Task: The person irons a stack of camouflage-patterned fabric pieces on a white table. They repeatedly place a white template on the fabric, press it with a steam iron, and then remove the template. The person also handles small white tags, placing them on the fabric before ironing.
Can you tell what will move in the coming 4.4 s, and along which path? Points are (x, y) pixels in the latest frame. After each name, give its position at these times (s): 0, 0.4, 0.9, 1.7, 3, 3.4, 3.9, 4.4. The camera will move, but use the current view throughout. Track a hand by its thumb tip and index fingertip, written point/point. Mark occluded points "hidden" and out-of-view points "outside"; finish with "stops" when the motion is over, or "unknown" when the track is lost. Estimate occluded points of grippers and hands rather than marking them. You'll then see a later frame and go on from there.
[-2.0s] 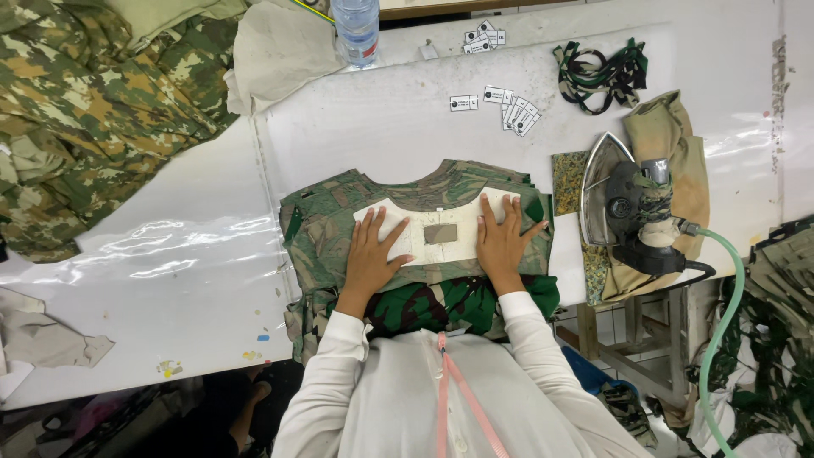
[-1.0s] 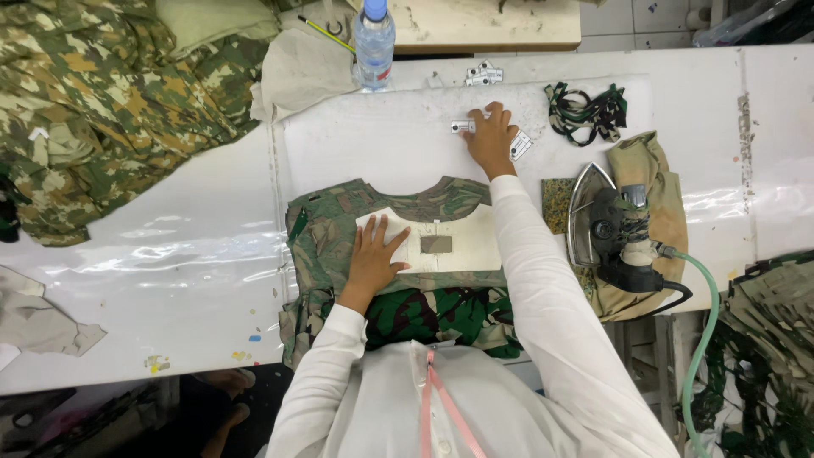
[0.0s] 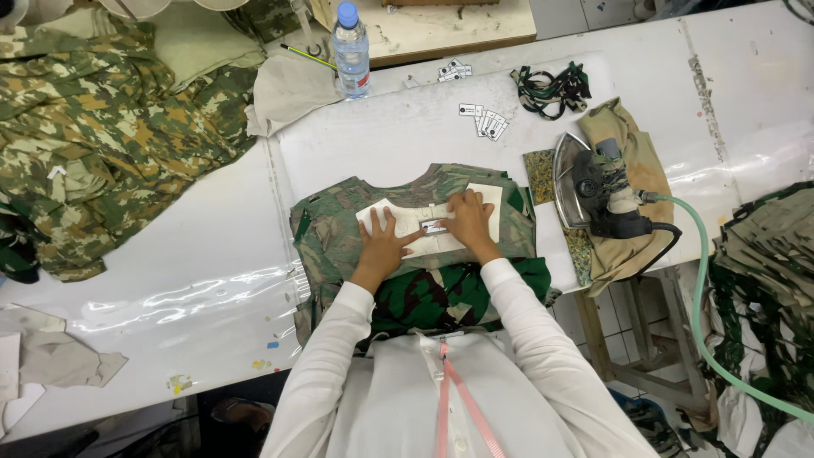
steam iron: (600, 191) (596, 191) (468, 227) (440, 206) (593, 186) stops
white neckline template: (430, 225) (430, 225) (430, 225) (422, 225) (347, 173) stops
left hand: (413, 251)/(423, 230) (411, 251)/(424, 230) (412, 252)/(423, 230) (386, 239)/(360, 218) (416, 314)/(418, 309) (412, 281)/(408, 268) (373, 338)/(396, 315) (357, 290)/(374, 284)
right hand: (443, 220)/(455, 210) (591, 167)/(616, 151) (471, 223)/(466, 199) (420, 178)/(434, 171) (532, 258)/(528, 253) (543, 227)/(534, 230) (506, 302)/(487, 296) (538, 270)/(524, 258)

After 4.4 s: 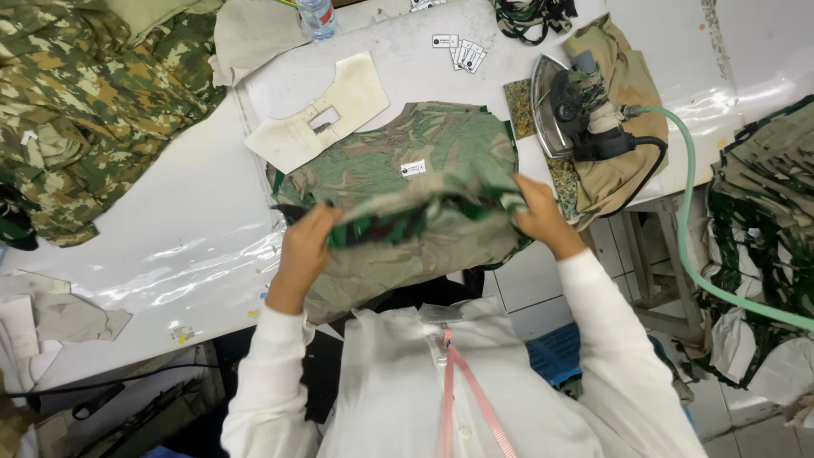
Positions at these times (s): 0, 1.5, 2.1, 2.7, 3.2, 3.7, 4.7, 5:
folded stack of dark camouflage fabric: (413, 219) (409, 238) stops
faded camouflage fabric piece: hidden hidden (417, 211) (405, 161) (399, 162) (394, 166) stops
left hand: (328, 228)/(344, 221) (357, 279)/(360, 264) (369, 228)/(369, 212) (309, 159)/(312, 159) (357, 164)/(356, 133) (375, 177)/(346, 148) (288, 157)/(268, 161) (268, 146)/(247, 149)
right hand: (515, 199)/(499, 186) (473, 246)/(454, 227) (463, 186)/(467, 178) (486, 120)/(478, 114) (439, 135)/(435, 114) (428, 142)/(427, 115) (440, 130)/(437, 105) (439, 128)/(431, 113)

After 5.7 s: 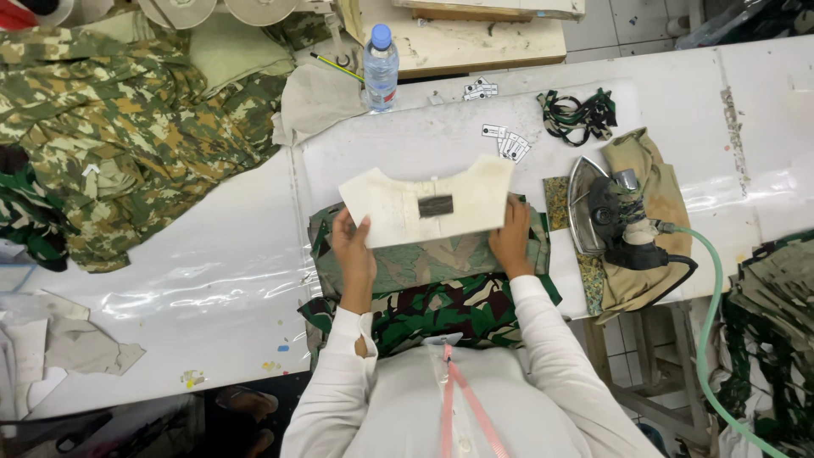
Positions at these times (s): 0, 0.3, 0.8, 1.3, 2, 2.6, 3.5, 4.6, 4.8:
white neckline template: (432, 205) (431, 240) stops
small white tag: (493, 131) (493, 131) (493, 131) (493, 131) (493, 131) (493, 131) (493, 131) (457, 143) (448, 146)
left hand: (368, 219)/(354, 208) (378, 247)/(354, 231) (411, 257)/(407, 231) (415, 261)/(405, 232) (417, 257)/(404, 231) (416, 259)/(405, 232) (418, 266)/(406, 240) (417, 262)/(413, 234) (417, 263)/(413, 234)
right hand: (491, 216)/(496, 204) (511, 228)/(514, 207) (469, 240)/(471, 221) (465, 232)/(470, 212) (463, 232)/(464, 212) (466, 224)/(467, 211) (466, 236)/(470, 217) (454, 149)/(458, 129) (445, 149)/(447, 139)

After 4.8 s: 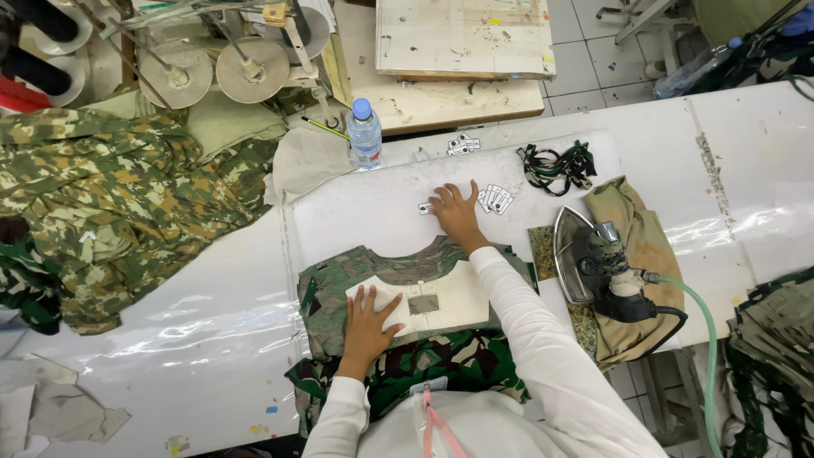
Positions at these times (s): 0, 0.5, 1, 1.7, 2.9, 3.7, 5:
steam iron: (602, 268) (602, 268) (602, 268) (602, 268) (468, 305) (444, 308) (606, 277)
white neckline template: (421, 302) (421, 302) (421, 302) (421, 302) (421, 302) (418, 308) (340, 245)
small white tag: (432, 207) (430, 203) (426, 266) (425, 308) stops
left hand: (405, 325)/(401, 296) (405, 326)/(401, 296) (403, 326)/(400, 297) (408, 333)/(414, 311) (407, 336)/(412, 315) (359, 320)/(328, 303) (389, 381)/(394, 371)
right hand: (430, 210)/(431, 200) (432, 208)/(442, 196) (435, 267)/(436, 265) (433, 304)/(437, 303) (470, 311)/(464, 285) (425, 305)/(440, 290) (488, 375)/(496, 350)

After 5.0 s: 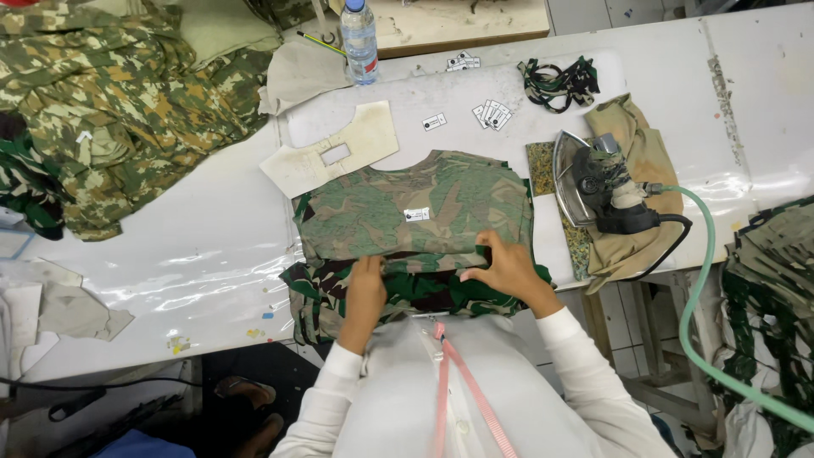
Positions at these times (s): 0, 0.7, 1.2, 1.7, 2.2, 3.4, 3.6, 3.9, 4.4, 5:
white neckline template: (332, 153) (332, 153) (332, 153) (332, 153) (327, 155) (410, 206) stops
green and tan camouflage fabric piece: (426, 261) (431, 265) (423, 202) (413, 206) stops
left hand: (378, 272)/(382, 261) (333, 253)/(356, 246) (376, 179)/(378, 166) (356, 204)/(356, 185) (270, 171)/(254, 182) (384, 211)/(381, 189) (388, 213)/(382, 187) stops
right hand: (474, 264)/(483, 240) (567, 245)/(547, 222) (473, 172)/(474, 156) (462, 184)/(463, 162) (464, 184)/(464, 160) (445, 195)/(444, 176) (445, 191)/(444, 175) (442, 193)/(443, 175) (447, 181)/(444, 170) (450, 174)/(446, 167)

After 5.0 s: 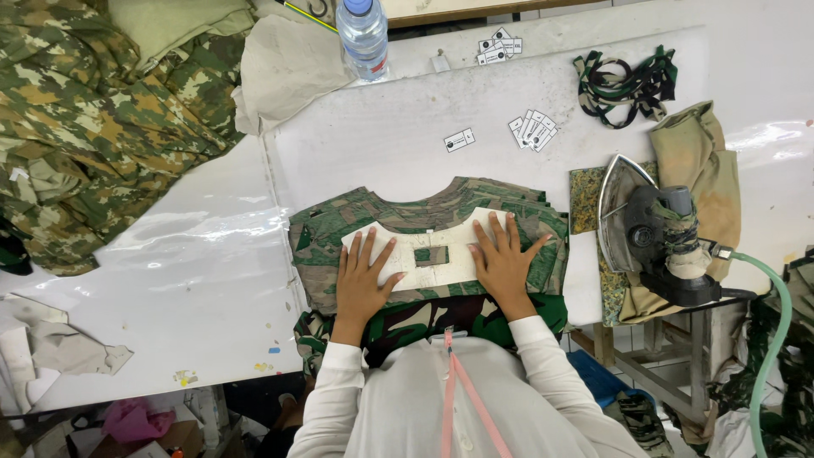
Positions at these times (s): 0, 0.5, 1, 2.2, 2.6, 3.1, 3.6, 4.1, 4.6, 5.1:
steam iron: (654, 234) (654, 234) (654, 234) (654, 234) (654, 234) (654, 234) (653, 233) (468, 262) (421, 255) (525, 268)
small white tag: (459, 139) (459, 139) (459, 139) (453, 140) (437, 223) (429, 263) (432, 264) (427, 271) stops
left hand: (406, 274)/(395, 240) (405, 274)/(395, 239) (406, 275)/(396, 240) (404, 274)/(405, 245) (401, 277)/(406, 252) (408, 281)/(420, 263) (396, 274)/(424, 257) (406, 281)/(421, 264) (377, 261)/(365, 246) (355, 254)/(319, 236)
right hand: (479, 231)/(474, 218) (478, 238)/(473, 223) (489, 241)/(474, 223) (452, 140)/(463, 125) (443, 214)/(443, 212) (437, 248)/(444, 243) (654, 206)/(677, 193) (460, 259)/(457, 241) (401, 243)/(418, 226) (503, 255)/(525, 240)

